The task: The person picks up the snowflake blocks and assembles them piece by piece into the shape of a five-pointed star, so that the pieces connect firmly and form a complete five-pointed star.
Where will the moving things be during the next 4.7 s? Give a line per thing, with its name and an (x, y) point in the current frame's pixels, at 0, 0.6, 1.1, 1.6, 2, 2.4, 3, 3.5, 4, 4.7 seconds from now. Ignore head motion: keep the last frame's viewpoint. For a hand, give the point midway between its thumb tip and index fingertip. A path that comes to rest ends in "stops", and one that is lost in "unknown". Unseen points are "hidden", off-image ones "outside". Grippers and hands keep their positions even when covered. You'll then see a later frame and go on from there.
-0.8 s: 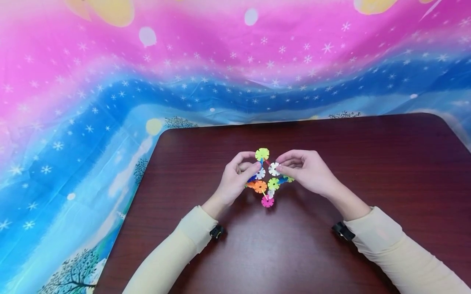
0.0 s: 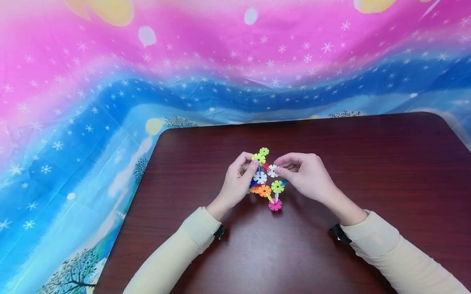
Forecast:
multicolored snowflake block star assembly: (267, 181) (250, 176) (219, 203) (207, 220) (210, 218) (221, 210) (248, 185) (261, 177) (262, 180) (257, 180)
white snowflake block: (272, 171) (252, 165) (223, 191) (213, 209) (216, 208) (226, 199) (251, 174) (261, 165) (262, 168) (255, 167)
yellow snowflake block with blue connectors: hidden hidden (229, 187) (227, 187) (229, 181) (242, 172) (274, 156) (282, 158) (280, 161) (271, 158)
left hand: (260, 163) (238, 160) (212, 180) (205, 196) (209, 194) (222, 187) (248, 171) (261, 165) (265, 168) (256, 162)
right hand: (277, 168) (271, 156) (249, 167) (232, 188) (232, 185) (244, 172) (276, 152) (285, 154) (283, 157) (276, 148)

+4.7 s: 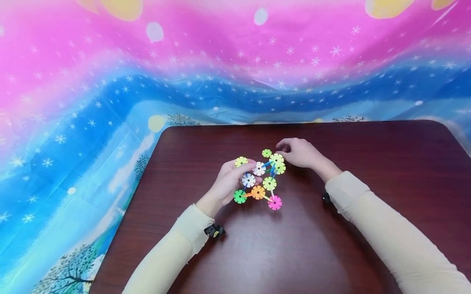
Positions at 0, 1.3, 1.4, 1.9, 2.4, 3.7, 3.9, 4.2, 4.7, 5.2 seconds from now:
multicolored snowflake block star assembly: (260, 181) (265, 174) (265, 173) (269, 174) (269, 183) (268, 194) (269, 196) (267, 193) (269, 189) (272, 188)
yellow snowflake block with blue connectors: (276, 160) (265, 150) (265, 149) (262, 150) (255, 157) (258, 166) (259, 167) (254, 164) (255, 162) (258, 162)
yellow-green snowflake block: (266, 153) (284, 158) (282, 162) (275, 166) (272, 170) (272, 179) (272, 182) (269, 178) (270, 174) (273, 174)
left hand: (259, 164) (258, 155) (258, 154) (262, 158) (261, 159) (271, 178) (271, 179) (267, 177) (269, 173) (272, 173)
right hand: (280, 150) (289, 155) (286, 160) (280, 164) (276, 168) (275, 172) (274, 174) (280, 172) (285, 172) (287, 171)

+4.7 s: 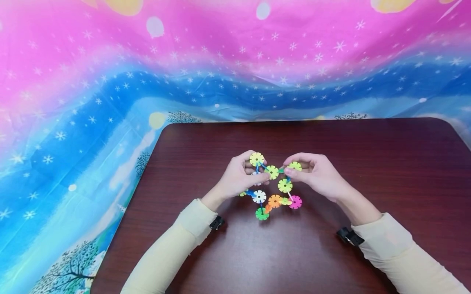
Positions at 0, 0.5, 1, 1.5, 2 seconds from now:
multicolored snowflake block star assembly: (271, 187) (274, 186) (276, 187) (276, 187) (286, 178)
yellow snowflake block with blue connectors: (257, 160) (260, 160) (262, 162) (262, 163) (280, 150)
yellow-green snowflake block: (272, 172) (275, 172) (277, 173) (277, 175) (292, 165)
left hand: (270, 171) (274, 171) (277, 173) (277, 175) (273, 161)
right hand: (287, 170) (289, 169) (292, 173) (293, 175) (305, 164)

